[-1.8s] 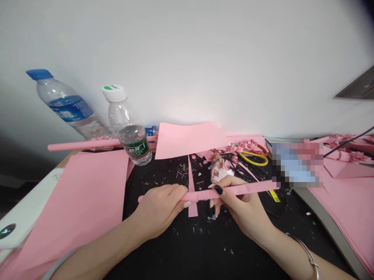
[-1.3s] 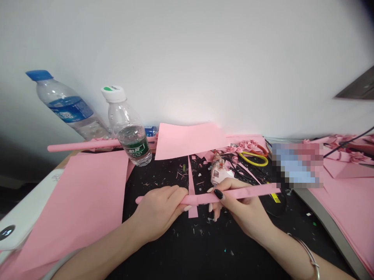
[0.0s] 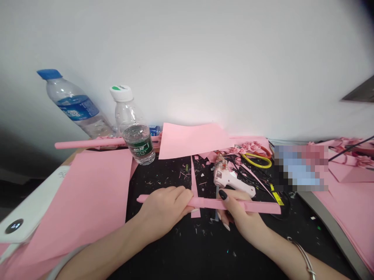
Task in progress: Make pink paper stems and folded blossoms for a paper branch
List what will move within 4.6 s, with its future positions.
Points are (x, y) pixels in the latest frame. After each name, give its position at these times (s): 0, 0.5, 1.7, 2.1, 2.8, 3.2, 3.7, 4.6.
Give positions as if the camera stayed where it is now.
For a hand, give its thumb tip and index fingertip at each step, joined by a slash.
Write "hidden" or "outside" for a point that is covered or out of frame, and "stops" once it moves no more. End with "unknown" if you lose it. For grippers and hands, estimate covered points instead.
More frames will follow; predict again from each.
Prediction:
rolled pink paper stem: (209, 203) (209, 209) (218, 193) (217, 198) (214, 191) (212, 215) (207, 211) (194, 201)
left hand: (192, 204)/(187, 203) (196, 208)/(188, 208) (157, 166)/(184, 176) (162, 169)/(185, 180) (189, 196)/(196, 194) (194, 224)/(195, 226) (188, 212)/(174, 219) (185, 202)/(180, 207)
right hand: (220, 193)/(228, 222) (215, 201)/(223, 229) (233, 178)/(236, 204) (226, 185)/(230, 213) (236, 176)/(241, 199) (225, 210)/(236, 221) (240, 197)/(253, 218) (233, 183)/(238, 205)

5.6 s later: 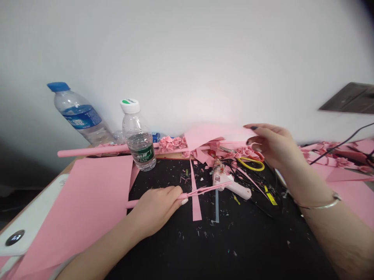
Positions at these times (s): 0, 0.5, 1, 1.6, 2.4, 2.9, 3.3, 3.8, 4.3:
loose pink paper sheet: (221, 135) (240, 144) (256, 151) stops
pink paper flower branch with paper wrap: (169, 144) (169, 144) (169, 144) (169, 144) (169, 142) (169, 141) (169, 142) (174, 133) (177, 133)
left hand: (183, 198)/(176, 204) (183, 197)/(180, 202) (182, 196)/(178, 201) (183, 195)/(181, 199) stops

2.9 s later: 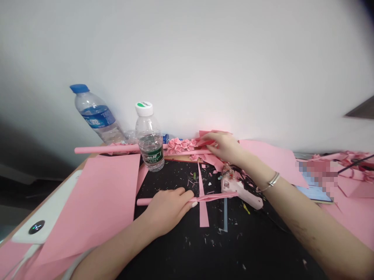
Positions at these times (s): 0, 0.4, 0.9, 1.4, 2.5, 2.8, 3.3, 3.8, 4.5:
loose pink paper sheet: (272, 159) (272, 159) (272, 159) (272, 159) (255, 152) (277, 137) (276, 138) (244, 142) (273, 167)
pink paper flower branch with paper wrap: (179, 145) (178, 144) (184, 136) (187, 136) stops
strip of pink paper blossoms: (258, 159) (258, 159) (258, 159) (258, 159) (258, 159) (258, 159) (259, 158) (256, 150) (249, 178)
left hand: (193, 200)/(188, 203) (193, 200)/(189, 203) (192, 200)/(189, 203) (192, 200)/(189, 203) (192, 200)/(188, 204) (192, 200)/(189, 204) (192, 200)/(189, 203) (190, 199)/(188, 204) (188, 195)/(191, 193)
right hand: (211, 145)/(201, 141) (191, 147)/(184, 141) (194, 137)/(191, 127) (200, 137)/(193, 127) (264, 160)/(257, 155) (295, 130)/(285, 130) (255, 155)/(255, 156) (254, 154)/(252, 153) (257, 168)/(258, 171)

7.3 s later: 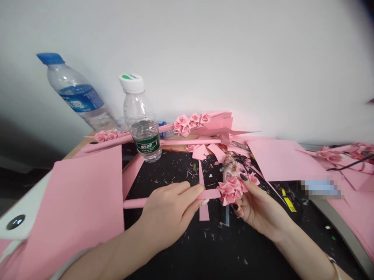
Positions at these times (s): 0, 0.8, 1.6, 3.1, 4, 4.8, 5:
rolled pink paper stem: (187, 198) (188, 198) (217, 188) (220, 188) (223, 180) stops
strip of pink paper blossoms: (237, 187) (238, 187) (243, 182) (248, 183) (250, 177) (250, 181) (250, 181)
left hand: (198, 198)/(203, 190) (200, 198)/(209, 194) (230, 184)/(224, 201) (226, 183)/(215, 201) (225, 177)/(211, 195) (224, 180)/(212, 195) (225, 180)/(211, 197)
right hand: (240, 181)/(235, 187) (241, 183)/(235, 189) (249, 176)/(240, 179) (256, 178)/(246, 176) (259, 173)/(251, 173) (257, 177)/(248, 175) (258, 177)/(248, 175)

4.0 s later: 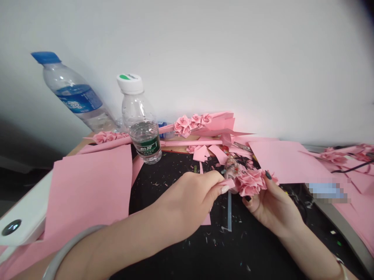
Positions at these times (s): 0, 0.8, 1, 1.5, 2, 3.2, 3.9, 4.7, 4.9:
rolled pink paper stem: (225, 185) (225, 186) (225, 187) (175, 204) (158, 201) (173, 182) (175, 185) stops
strip of pink paper blossoms: (254, 181) (253, 186) (253, 186) (253, 186) (249, 189) (248, 178) (253, 184) (251, 185) (251, 182)
left hand: (228, 182)/(213, 201) (227, 186)/(214, 202) (227, 186)/(213, 204) (226, 189)/(213, 205) (215, 191)/(209, 204) (196, 180)/(191, 187) (194, 185)/(196, 192) (191, 187)/(196, 192) (200, 185)/(195, 192)
right hand: (262, 178)/(255, 177) (261, 182)/(251, 179) (262, 182)/(251, 180) (261, 182)/(252, 177) (256, 187)/(246, 178) (283, 170)/(249, 168) (275, 171)/(257, 172) (273, 171)/(256, 175) (277, 168)/(254, 171)

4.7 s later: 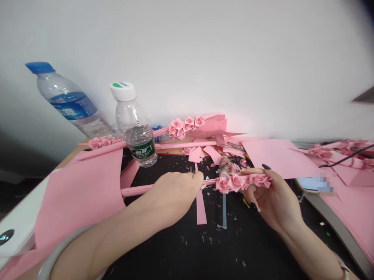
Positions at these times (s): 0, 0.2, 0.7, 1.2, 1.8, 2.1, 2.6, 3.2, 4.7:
rolled pink paper stem: (169, 187) (171, 186) (196, 184) (181, 188) (173, 199) (182, 183) (196, 180) (209, 185) (173, 223)
strip of pink paper blossoms: (242, 182) (242, 180) (232, 176) (246, 165) (253, 154) (237, 61) (127, 53) (152, 91) (216, 149)
white hot glue gun: (227, 167) (227, 167) (227, 167) (227, 167) (227, 167) (227, 167) (227, 167) (227, 167) (256, 176)
left hand: (186, 187)/(191, 192) (194, 185)/(190, 192) (197, 184)/(185, 196) (202, 189)/(189, 193) (205, 178)/(217, 168) (199, 150)/(212, 129) (178, 135)/(186, 137) (201, 153)/(203, 158) (196, 181)/(193, 198)
right hand: (261, 168)/(246, 172) (264, 165)/(244, 169) (255, 170)/(254, 184) (254, 188)/(240, 175) (225, 200)/(216, 196) (229, 201)/(220, 207) (218, 235)/(210, 213) (229, 221)/(218, 210) (263, 191)/(255, 169)

